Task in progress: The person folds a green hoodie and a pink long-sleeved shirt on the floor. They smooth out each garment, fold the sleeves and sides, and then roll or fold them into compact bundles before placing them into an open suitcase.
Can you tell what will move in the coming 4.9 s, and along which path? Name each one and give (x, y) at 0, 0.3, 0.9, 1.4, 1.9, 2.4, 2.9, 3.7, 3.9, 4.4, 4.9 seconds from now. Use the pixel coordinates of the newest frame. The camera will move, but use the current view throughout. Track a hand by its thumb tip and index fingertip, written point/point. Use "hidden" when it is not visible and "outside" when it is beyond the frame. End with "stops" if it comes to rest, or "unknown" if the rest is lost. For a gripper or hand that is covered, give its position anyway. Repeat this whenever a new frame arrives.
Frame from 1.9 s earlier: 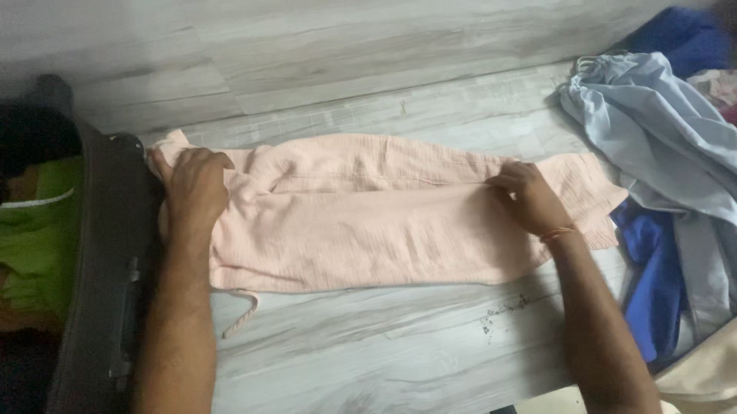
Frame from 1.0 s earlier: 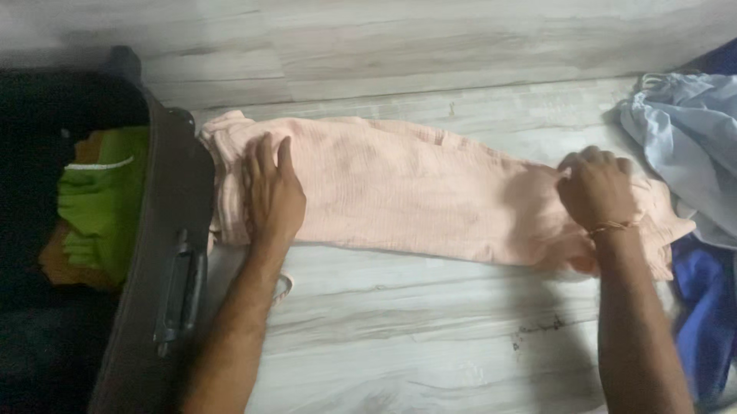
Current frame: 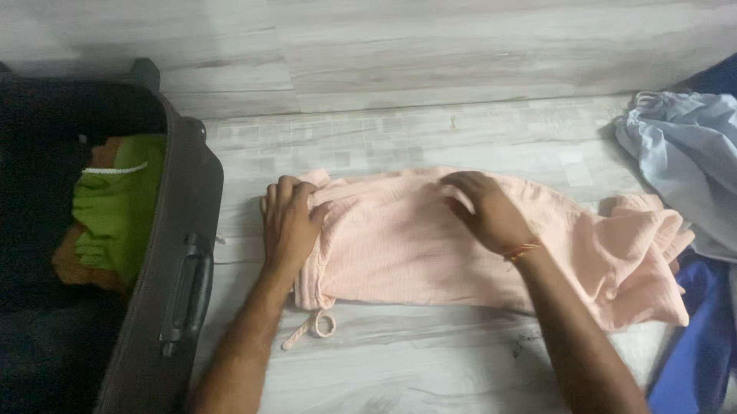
pink drawstring pants: (470, 251) (478, 244) (470, 246) (476, 234) (467, 232) (447, 240) (440, 229) (434, 228) (431, 224) (424, 214) (409, 204)
left hand: (330, 207)/(315, 188) (297, 203)/(301, 188) (278, 212)/(269, 181) (294, 178)/(277, 166) (360, 215)/(352, 182) (307, 185)/(289, 178) (283, 171)/(253, 140) (312, 172)/(291, 133) (338, 173)/(318, 139) (344, 160)/(313, 124) (368, 189)/(348, 149)
right hand: (449, 202)/(446, 182) (358, 225)/(354, 203) (357, 230)/(348, 208) (386, 204)/(370, 179) (384, 218)/(380, 198) (443, 203)/(440, 189) (456, 181)/(462, 181) (494, 175)/(502, 177) (488, 167)/(500, 170) (498, 181)/(503, 173) (461, 208)/(461, 181)

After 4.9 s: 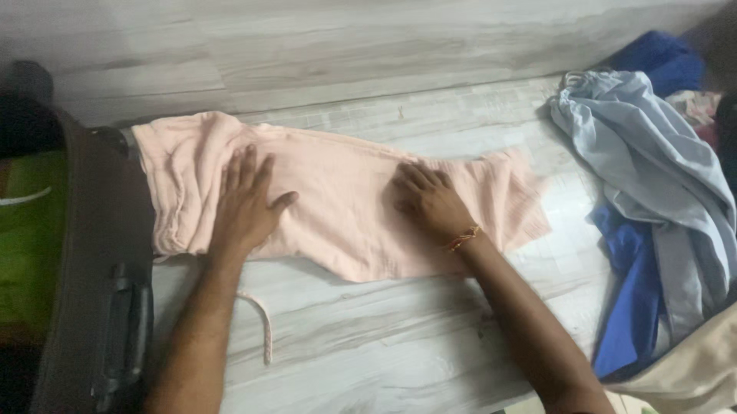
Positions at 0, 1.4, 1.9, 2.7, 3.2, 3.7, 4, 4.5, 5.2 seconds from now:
pink drawstring pants: (346, 205) (325, 203) (349, 198) (351, 196) (355, 195) (366, 198) (357, 203) (369, 200) (376, 200)
left hand: (300, 194)/(272, 154) (257, 184)/(232, 153) (257, 182)/(238, 155) (264, 169)/(254, 146) (409, 173)/(415, 156) (387, 261)/(397, 255) (276, 132)/(280, 112) (287, 121)/(286, 117) (229, 148)/(193, 119)
right hand: (398, 202)/(396, 174) (425, 157)/(420, 126) (523, 181)/(538, 160) (458, 192)/(477, 154) (527, 168)/(515, 157) (466, 178)/(473, 151) (417, 179)/(420, 150) (559, 147)/(556, 135) (594, 166)/(591, 162)

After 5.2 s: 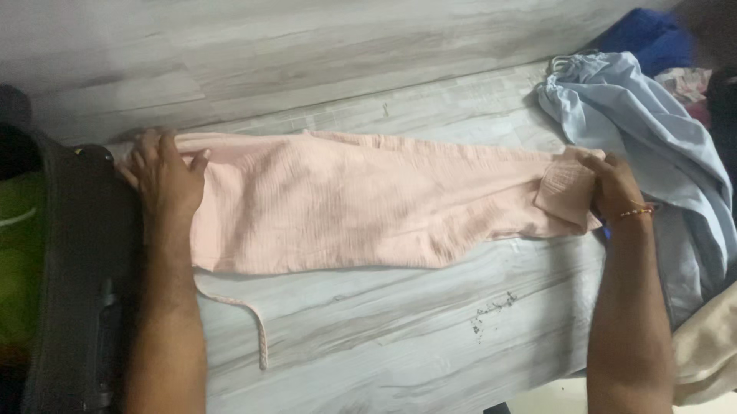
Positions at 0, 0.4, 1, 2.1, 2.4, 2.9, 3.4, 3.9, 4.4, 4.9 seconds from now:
pink drawstring pants: (363, 201) (358, 201) (324, 195) (336, 193) (338, 195) (329, 192) (345, 184) (345, 187) (354, 199) (351, 191)
left hand: (210, 158)/(171, 132) (169, 166)/(139, 131) (391, 213)/(374, 165) (339, 205)/(324, 163) (339, 204)/(325, 165) (411, 212)/(399, 169) (512, 176)/(507, 164) (539, 155)/(536, 133) (366, 175)/(352, 146) (296, 127)/(280, 123)
right hand: (579, 153)/(577, 148) (576, 181)/(588, 152) (448, 199)/(451, 170) (507, 156)/(523, 128) (495, 198)/(516, 168) (523, 203)/(538, 167) (534, 191)/(549, 164) (533, 191)/(553, 162) (558, 201)/(579, 168) (562, 202)/(579, 169)

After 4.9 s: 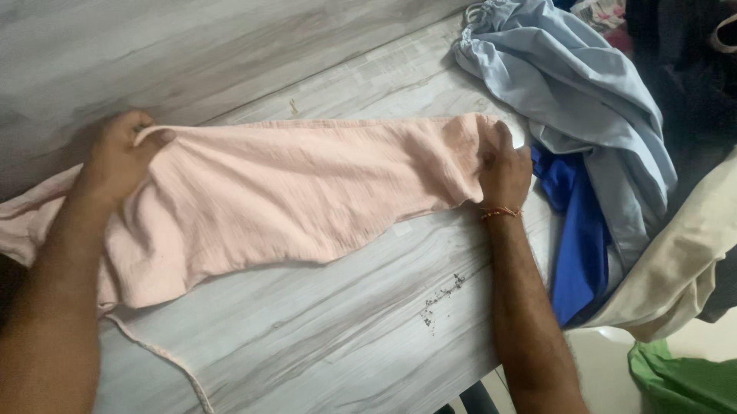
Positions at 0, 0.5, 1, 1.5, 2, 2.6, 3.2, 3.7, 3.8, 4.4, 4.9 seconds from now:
pink drawstring pants: (259, 195) (257, 189) (257, 187) (255, 187) (301, 206) (273, 207) (266, 209) (271, 205) (279, 202) (276, 200) (277, 209)
left hand: (176, 137)/(161, 135) (204, 148)/(198, 114) (425, 219)/(440, 183) (426, 229)/(431, 175) (486, 236)/(487, 187) (431, 136)/(447, 146) (444, 219)/(426, 161) (422, 210)/(405, 164) (406, 201)/(388, 157) (387, 203)/(365, 156) (466, 196)/(438, 149)
right hand: (491, 158)/(500, 121) (493, 153)/(510, 124) (486, 150)/(484, 139) (483, 159)/(512, 151) (589, 122)/(598, 119) (436, 160)/(448, 150) (436, 170)/(435, 133) (447, 164)/(440, 132) (452, 160)/(445, 130) (469, 138)/(487, 120) (491, 140)/(504, 112)

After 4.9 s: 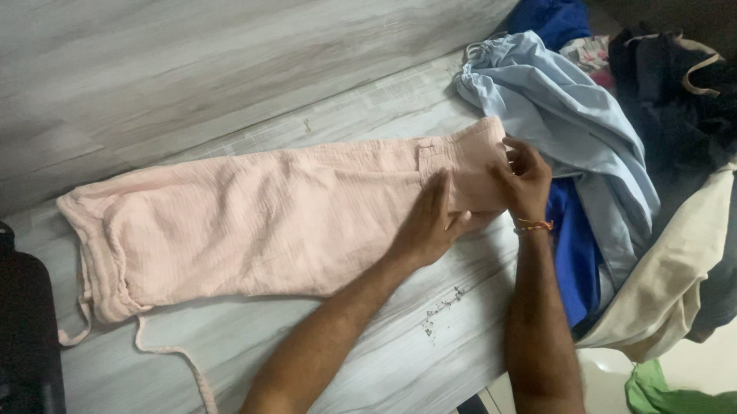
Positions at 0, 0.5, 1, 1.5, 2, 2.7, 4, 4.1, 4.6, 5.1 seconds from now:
pink drawstring pants: (288, 219) (267, 219) (254, 218) (251, 218) (253, 218) (250, 220) (280, 216) (294, 214) (267, 220) (257, 221)
left hand: (468, 212)/(442, 169) (410, 183)/(406, 154) (372, 198)/(356, 153) (374, 207)/(361, 163) (377, 203)/(341, 162) (326, 181)/(296, 142) (406, 250)/(373, 201) (416, 248)/(387, 203) (327, 186)/(318, 168) (297, 185)/(278, 148)
right hand: (490, 162)/(503, 139) (424, 184)/(420, 163) (411, 198)/(404, 151) (384, 218)/(376, 177) (378, 222)/(374, 180) (364, 242)/(353, 196) (434, 174)/(441, 175) (441, 164)/(448, 162) (312, 226)/(321, 212) (316, 254)/(308, 238)

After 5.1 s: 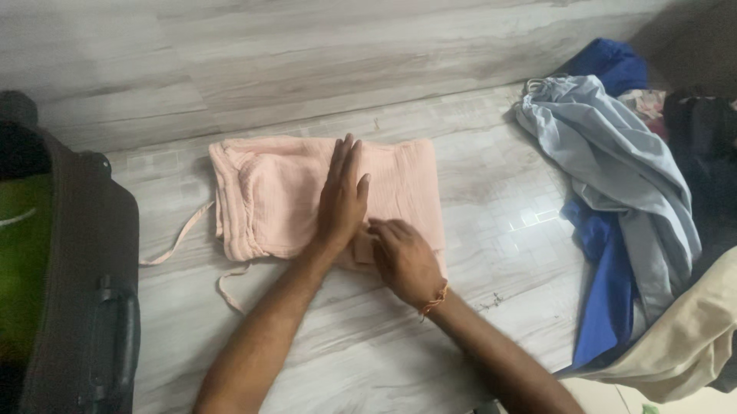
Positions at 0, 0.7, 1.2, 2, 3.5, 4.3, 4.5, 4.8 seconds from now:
pink drawstring pants: (328, 201) (323, 203) (324, 202) (358, 200) (331, 195) (368, 210) (364, 235) (350, 232)
left hand: (366, 177)/(358, 140) (386, 238)/(360, 194) (385, 234)/(357, 193) (332, 187)/(347, 169) (293, 228)/(304, 199) (291, 207)/(301, 192) (313, 179)/(327, 186) (295, 174)/(312, 183)
right hand: (376, 240)/(371, 224) (385, 187)/(396, 155) (401, 212)/(418, 196) (348, 216)/(357, 174) (377, 215)/(361, 197) (422, 207)/(414, 206) (428, 196)/(419, 203) (419, 196)/(413, 188)

